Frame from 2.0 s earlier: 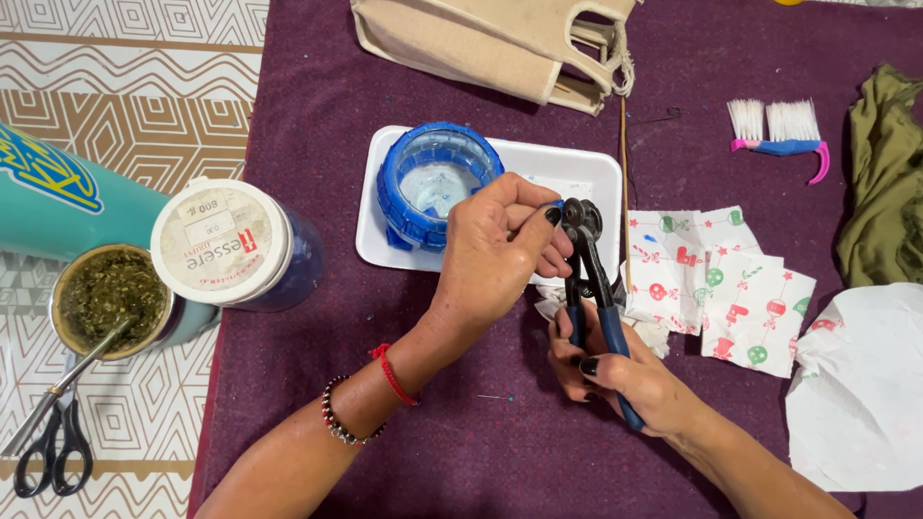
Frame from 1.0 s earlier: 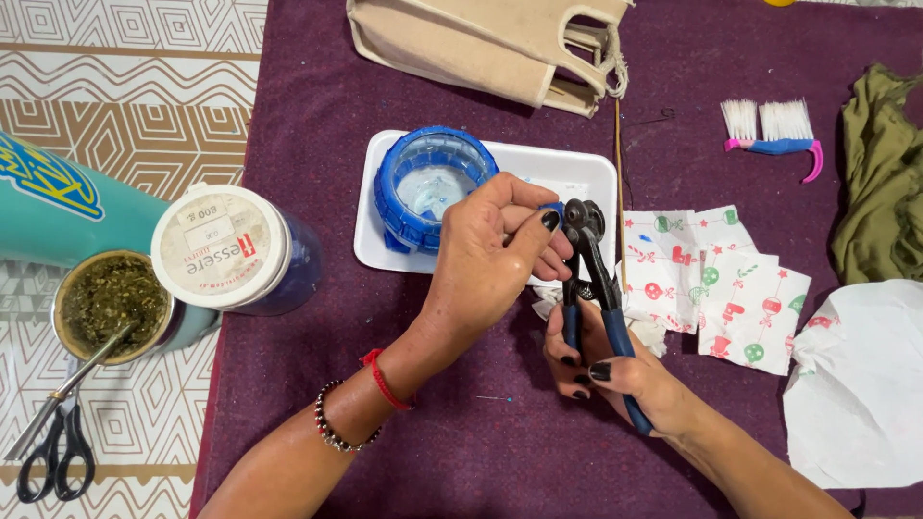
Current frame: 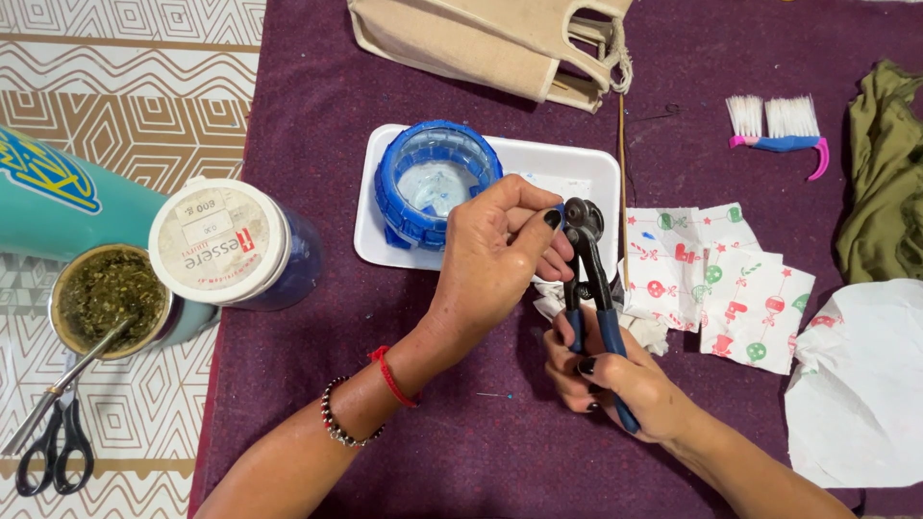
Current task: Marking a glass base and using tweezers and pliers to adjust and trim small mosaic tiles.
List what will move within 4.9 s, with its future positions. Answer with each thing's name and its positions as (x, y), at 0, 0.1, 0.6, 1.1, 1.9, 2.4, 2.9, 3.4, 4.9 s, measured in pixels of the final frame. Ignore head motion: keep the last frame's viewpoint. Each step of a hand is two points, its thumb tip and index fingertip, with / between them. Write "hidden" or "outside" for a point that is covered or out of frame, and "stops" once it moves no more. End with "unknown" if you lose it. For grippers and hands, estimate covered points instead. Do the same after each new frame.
left hand: (552, 220)/(558, 213) (551, 220)/(556, 212) (561, 222)/(561, 211) (560, 225)/(562, 216) (553, 230)/(559, 221) (544, 236)/(557, 224) (547, 237)/(555, 226) (555, 213)/(546, 192) (542, 213)/(535, 208)
right hand: (586, 376)/(573, 346) (585, 366)/(576, 346) (593, 373)/(553, 336) (585, 372)/(562, 345) (587, 377)/(566, 347) (593, 373)/(566, 352) (584, 379)/(575, 355) (620, 374)/(584, 353) (601, 385)/(563, 353)

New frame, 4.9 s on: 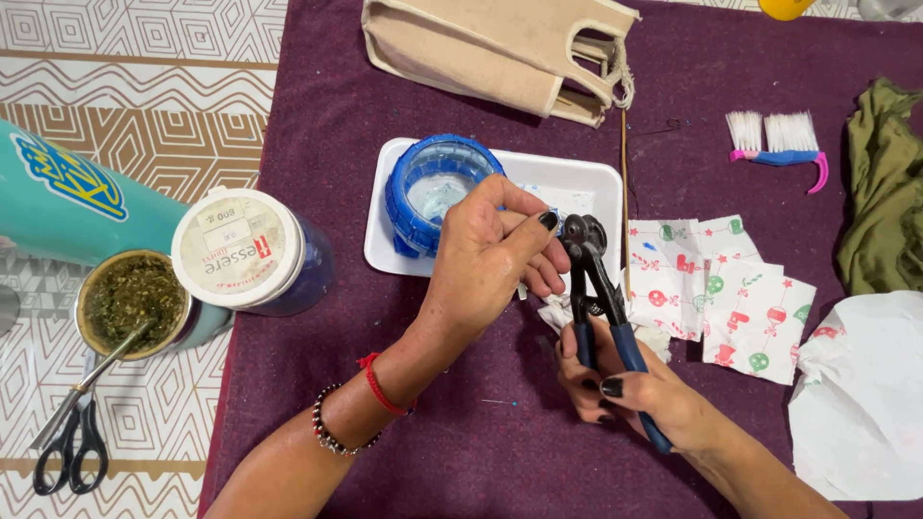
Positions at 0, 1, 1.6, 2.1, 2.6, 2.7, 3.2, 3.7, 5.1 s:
small blue mosaic tile: (554, 213) (554, 214) (554, 215) (556, 218) (556, 220) (555, 219) (558, 223) (534, 184) (556, 221)
left hand: (548, 223)/(541, 218) (548, 224)/(541, 215) (546, 222)/(540, 216) (550, 223)/(542, 216) (544, 226)/(540, 217) (549, 222)/(542, 218) (553, 222)/(546, 219) (534, 195)/(546, 166) (554, 234)/(555, 222)
right hand: (605, 391)/(568, 360) (609, 385)/(562, 360) (596, 386)/(576, 379) (609, 387)/(557, 366) (607, 389)/(556, 361) (599, 387)/(563, 363) (599, 384)/(559, 363) (627, 366)/(560, 340) (608, 389)/(556, 358)

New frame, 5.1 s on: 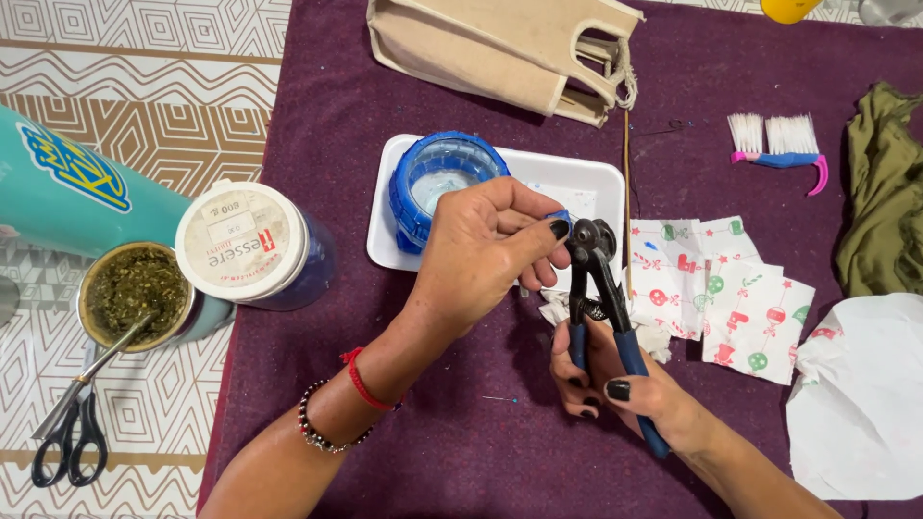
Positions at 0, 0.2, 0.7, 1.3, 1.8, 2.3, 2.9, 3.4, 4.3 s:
right hand: (609, 386)/(557, 356) (601, 385)/(560, 356) (595, 376)/(569, 362) (607, 386)/(559, 357) (595, 372)/(573, 367) (607, 386)/(564, 359) (608, 386)/(563, 358) (597, 379)/(575, 364) (604, 381)/(567, 357)

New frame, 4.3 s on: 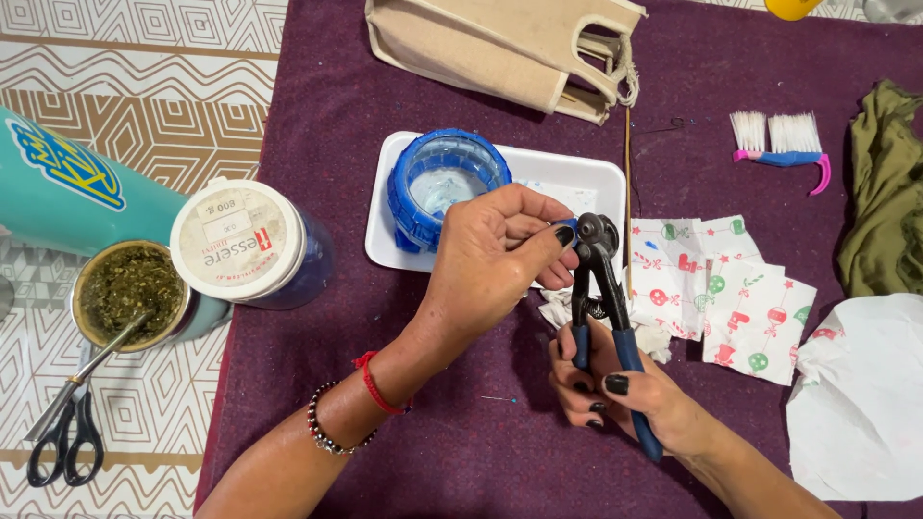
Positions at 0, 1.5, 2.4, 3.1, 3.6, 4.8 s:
right hand: (605, 382)/(568, 357) (602, 395)/(571, 365) (595, 399)/(568, 370) (595, 397)/(565, 372) (597, 397)/(573, 364) (604, 406)/(560, 363)

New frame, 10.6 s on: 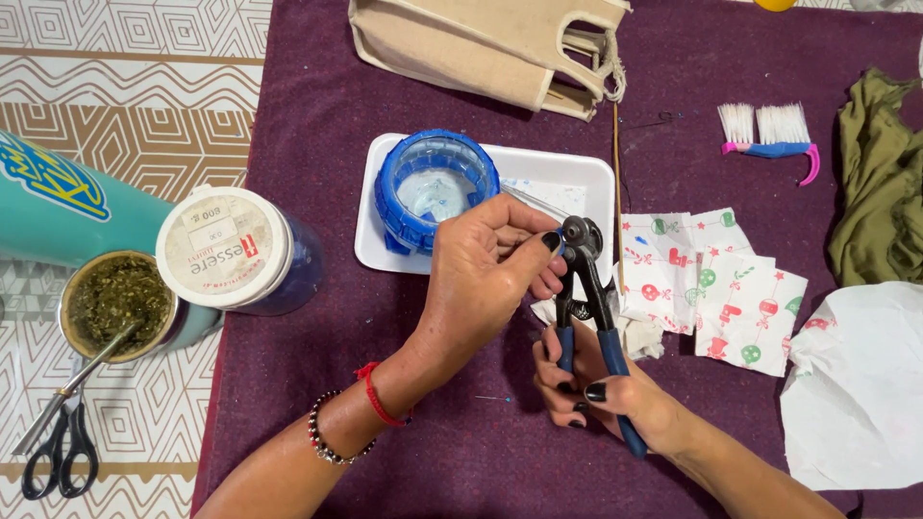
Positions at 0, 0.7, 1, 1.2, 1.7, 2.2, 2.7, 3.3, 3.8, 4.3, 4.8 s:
black tile nippers with blue handles: (584, 306) (584, 302) (589, 296) (598, 291) (596, 290) (590, 294) (605, 292) (590, 303) stops
small blue mosaic tile: (557, 234) (555, 231) (555, 233) (560, 225) (551, 213) (547, 207) (542, 204) (560, 229) stops
left hand: (541, 247)/(553, 236) (541, 243)/(548, 234) (547, 238)/(553, 228) (560, 233)/(555, 207) (526, 230)/(546, 208) (545, 217)/(541, 204) (539, 217)/(534, 202) (549, 239)/(556, 230) (548, 241)/(555, 231) (558, 237)/(552, 224) (554, 240)/(555, 234)
right hand: (586, 392)/(557, 365) (581, 385)/(570, 367) (584, 382)/(571, 358) (609, 371)/(571, 350) (606, 369)/(565, 347) (601, 375)/(559, 349) (616, 376)/(568, 345) (592, 389)/(559, 356) (582, 392)/(560, 359) (600, 386)/(554, 357) (586, 392)/(555, 359)

